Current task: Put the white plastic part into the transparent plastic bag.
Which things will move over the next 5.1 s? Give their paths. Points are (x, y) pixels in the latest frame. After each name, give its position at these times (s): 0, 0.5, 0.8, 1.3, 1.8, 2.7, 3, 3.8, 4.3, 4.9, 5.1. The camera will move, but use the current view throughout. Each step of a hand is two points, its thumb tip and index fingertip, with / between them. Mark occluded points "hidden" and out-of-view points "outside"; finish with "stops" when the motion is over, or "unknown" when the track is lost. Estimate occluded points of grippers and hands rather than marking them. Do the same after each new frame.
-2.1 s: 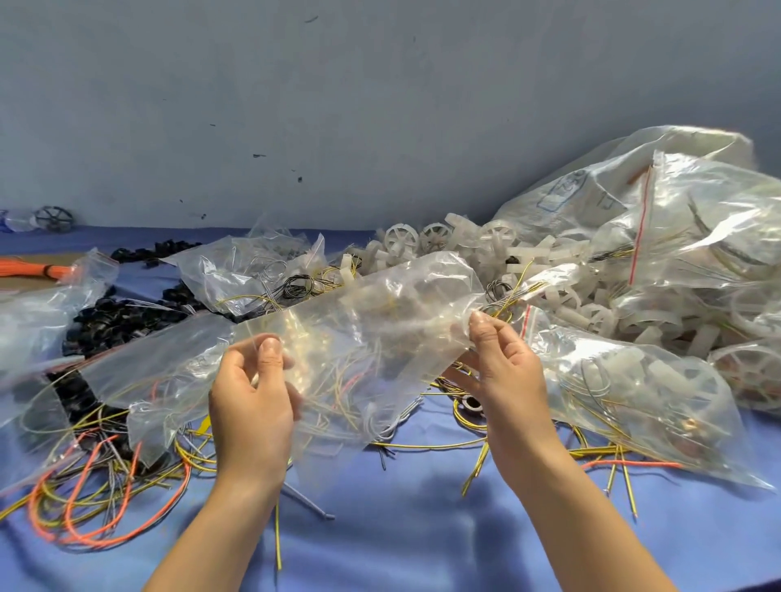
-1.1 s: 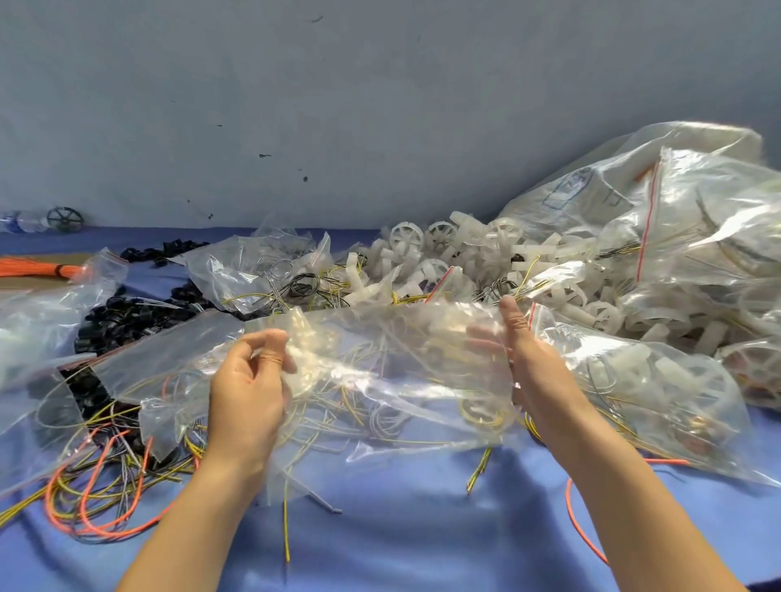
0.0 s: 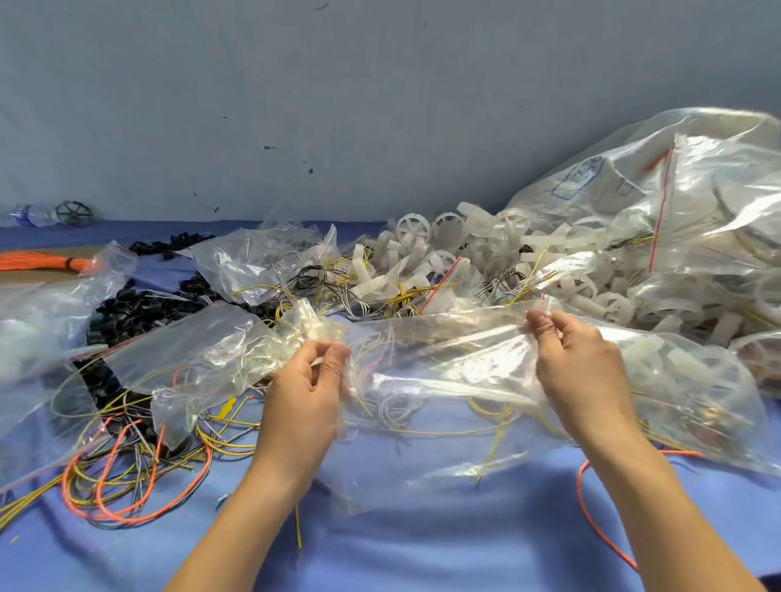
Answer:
large clear zip bag: (445, 397) (504, 437) (539, 465) (539, 465) (539, 465) (539, 465) (539, 465) (548, 471) (555, 456) (538, 457) (551, 459)
gray wire coil: (393, 409) (393, 409) (390, 401) (350, 319) (389, 338) (367, 343) (397, 323) (391, 406) (428, 436) hidden hidden
left hand: (339, 343)/(351, 358) (402, 403)/(378, 394) (397, 403)/(382, 399) (351, 332)/(353, 334) (385, 311)/(391, 321) (321, 305)/(328, 311) (378, 327)/(383, 331) (362, 405)/(362, 416) (403, 423)/(401, 419) (434, 439)/(448, 441) (450, 454)/(482, 443)
right hand: (534, 309)/(524, 329) (534, 326)/(534, 303) (442, 373)/(431, 348) (412, 354)/(403, 343) (403, 336)/(390, 346) (402, 357)/(389, 362) (416, 327)/(393, 325) (431, 432)/(402, 441) (458, 391)/(448, 403) (433, 390)/(419, 397) (425, 390)/(414, 400)

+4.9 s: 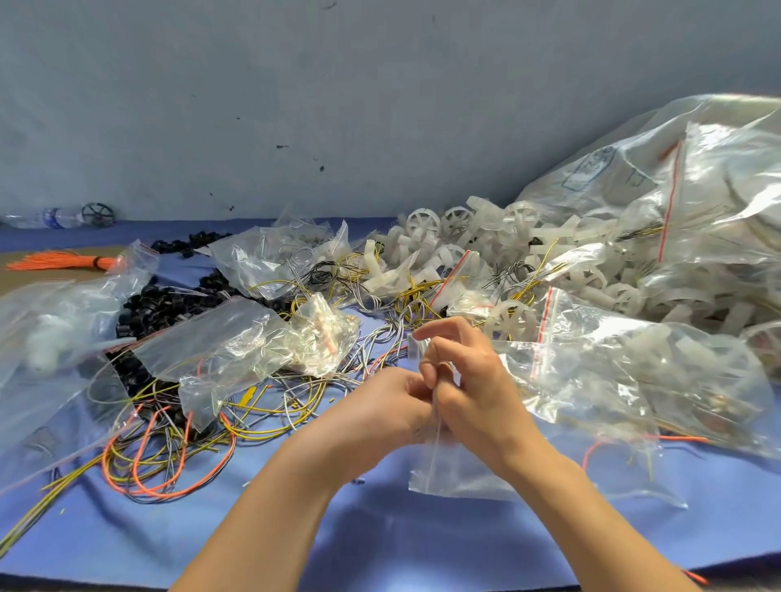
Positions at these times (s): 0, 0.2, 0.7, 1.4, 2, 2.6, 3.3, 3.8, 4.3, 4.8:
large clear zip bag: (543, 439) (556, 441) (554, 452) (541, 447) stops
yellow wire coil: hidden hidden hidden (416, 308) (392, 321) (371, 337) (419, 316) (434, 329) (466, 297) (513, 341)
loose gray wire bundle: hidden hidden hidden hidden (371, 321) (324, 369) (276, 415) stops
left hand: (444, 423)/(457, 426) (459, 438)/(490, 428) (384, 351)/(408, 345) (416, 303)/(409, 322) (375, 323)/(382, 326) (329, 341)/(340, 346) (386, 331)/(397, 357) (380, 325)/(383, 326) (431, 315)/(453, 322) (469, 326)/(478, 301)
right hand: (443, 377)/(429, 382) (434, 377)/(424, 385) (455, 367)/(429, 352) (478, 322)/(460, 303) (441, 348)/(421, 332) (397, 317)/(378, 319) (448, 303)/(426, 298) (488, 293)/(461, 298) (468, 296)/(460, 297) (433, 325)/(412, 319)

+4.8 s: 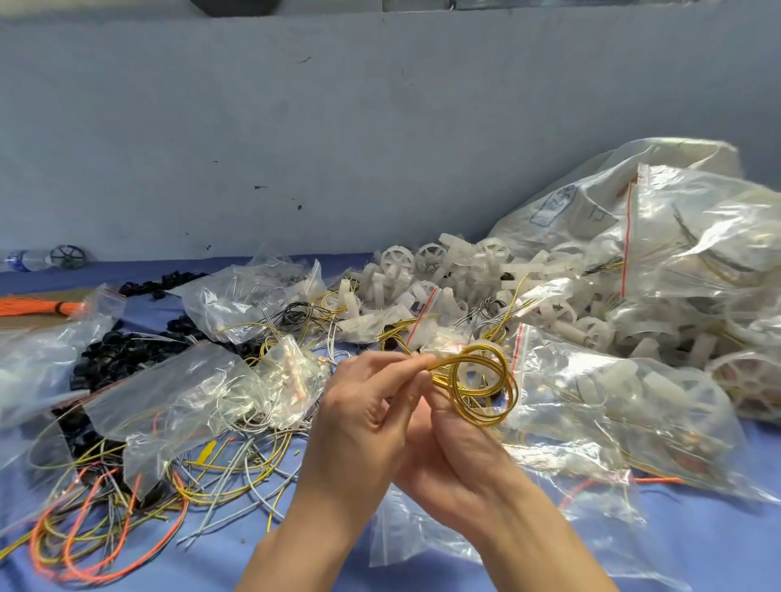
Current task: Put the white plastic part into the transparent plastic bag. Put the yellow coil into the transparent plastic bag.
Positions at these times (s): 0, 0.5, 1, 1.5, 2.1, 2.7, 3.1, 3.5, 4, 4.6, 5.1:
large clear zip bag: (525, 507) (512, 500) (511, 505) (524, 502) (509, 512) stops
yellow wire coil: (480, 383) (340, 404) (393, 478) (514, 479) (509, 490) stops
black wire coil: hidden hidden hidden hidden hidden (456, 395) (456, 395) (456, 395) (427, 378) (423, 375) (452, 341)
left hand: (426, 375)/(435, 348) (299, 426)/(315, 431) (369, 492)/(380, 502) (308, 496)/(334, 491) (375, 433)/(385, 454) (347, 382)/(341, 370) (399, 372)/(409, 370) (441, 404)/(448, 381) (425, 372)/(426, 383) (407, 359)/(421, 380) (297, 349)/(291, 281)
right hand: (391, 374)/(373, 366) (402, 442)/(349, 438) (393, 433)/(382, 443) (395, 448)/(376, 458) (431, 402)/(404, 394) (491, 351)/(464, 337) (521, 359)/(493, 354) (518, 366)/(489, 361) (491, 373)/(472, 365) (424, 372)/(416, 356) (451, 345)/(457, 328)

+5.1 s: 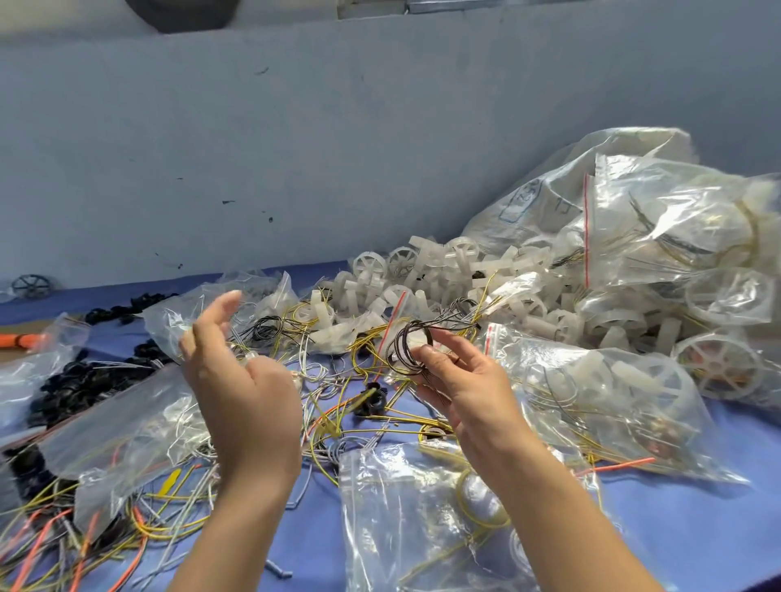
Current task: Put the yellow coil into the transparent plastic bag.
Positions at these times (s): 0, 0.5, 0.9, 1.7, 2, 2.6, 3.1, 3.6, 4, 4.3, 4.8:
large clear zip bag: (464, 519) (464, 519) (464, 519) (464, 519) (464, 519) (486, 534) (478, 519) (434, 517) (403, 516) (385, 546) (391, 539)
black wire coil: (412, 347) (377, 345) (394, 372) (345, 315) (346, 356) (330, 489) (464, 467) (472, 495) (479, 519) stops
white plastic wheel: (452, 368) (452, 368) (452, 368) (452, 368) (452, 368) (452, 368) (452, 368) (452, 368) (453, 354) (334, 369) (179, 466)
left hand: (248, 368)/(238, 297) (373, 356)/(395, 360) (384, 400)/(401, 397) (345, 355)/(375, 355) (321, 381)/(352, 387) (283, 519)/(300, 516) (402, 499)/(411, 494) (403, 506)/(432, 467) (281, 502)/(312, 482) (293, 412)/(306, 373) (140, 478)/(160, 501)
right hand: (414, 350)/(419, 333) (396, 349)/(389, 342) (421, 339)/(411, 342) (346, 373)/(340, 363) (316, 393)/(334, 407) (371, 443)/(351, 448) (359, 443)/(340, 451) (437, 360)/(429, 340) (461, 355)/(458, 331) (351, 388)/(346, 358) (307, 514)/(243, 510)

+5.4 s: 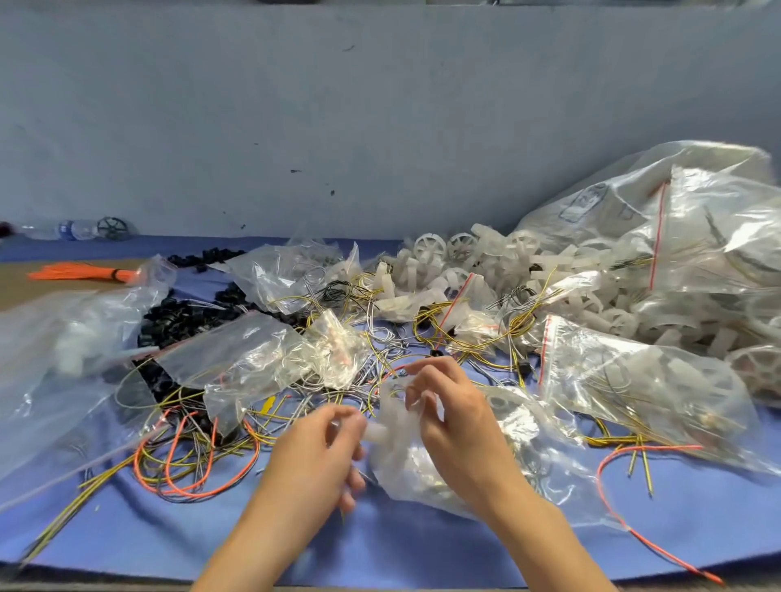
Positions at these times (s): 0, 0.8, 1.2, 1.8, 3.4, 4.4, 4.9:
large clear zip bag: (488, 452) (512, 453) (525, 454) (516, 456) (507, 445) (522, 429) (515, 423)
white plastic wheel: (393, 433) (431, 416) hidden hidden (538, 405) stops
left hand: (358, 411)/(364, 416) (395, 407)/(411, 411) (415, 428)/(441, 432) (435, 390)/(450, 412) (327, 349)/(338, 354) (453, 418)/(435, 438) unknown
right hand: (426, 398)/(409, 404) (464, 384)/(452, 381) (422, 402)/(410, 411) (470, 351)/(453, 325) (426, 398)/(371, 381) (437, 373)/(419, 379) (405, 404)/(396, 405)

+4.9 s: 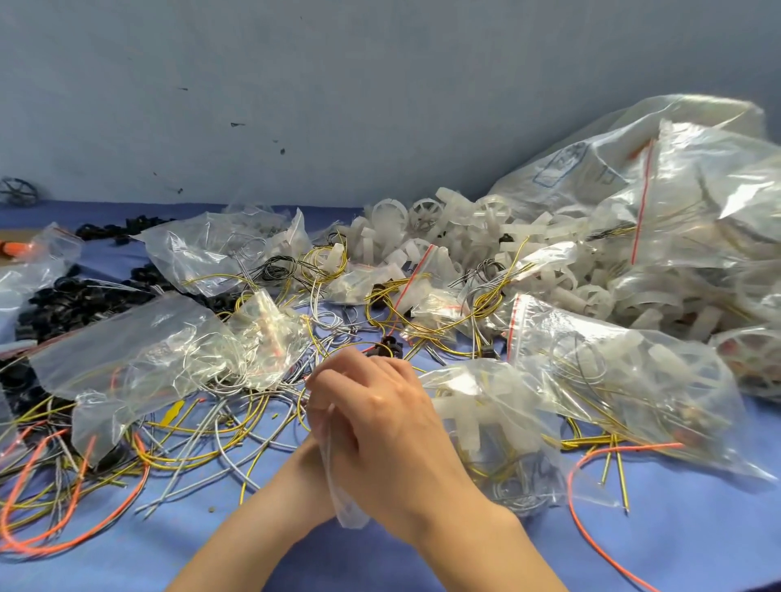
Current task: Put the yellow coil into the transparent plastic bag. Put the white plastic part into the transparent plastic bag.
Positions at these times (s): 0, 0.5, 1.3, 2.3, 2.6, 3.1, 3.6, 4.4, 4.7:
large clear zip bag: (464, 446) (438, 454) (416, 453) (399, 468) stops
small clear bag of metal parts: hidden hidden hidden hidden (176, 368) (246, 343) (271, 325) (328, 399) (301, 396)
right hand: (328, 418)/(315, 421) (361, 384)/(334, 372) (372, 351)/(353, 349) (408, 311)/(383, 297) (473, 289)/(468, 261) (423, 275)/(403, 258) (313, 340)/(326, 299) (350, 275)/(334, 269) (312, 272)/(315, 246)

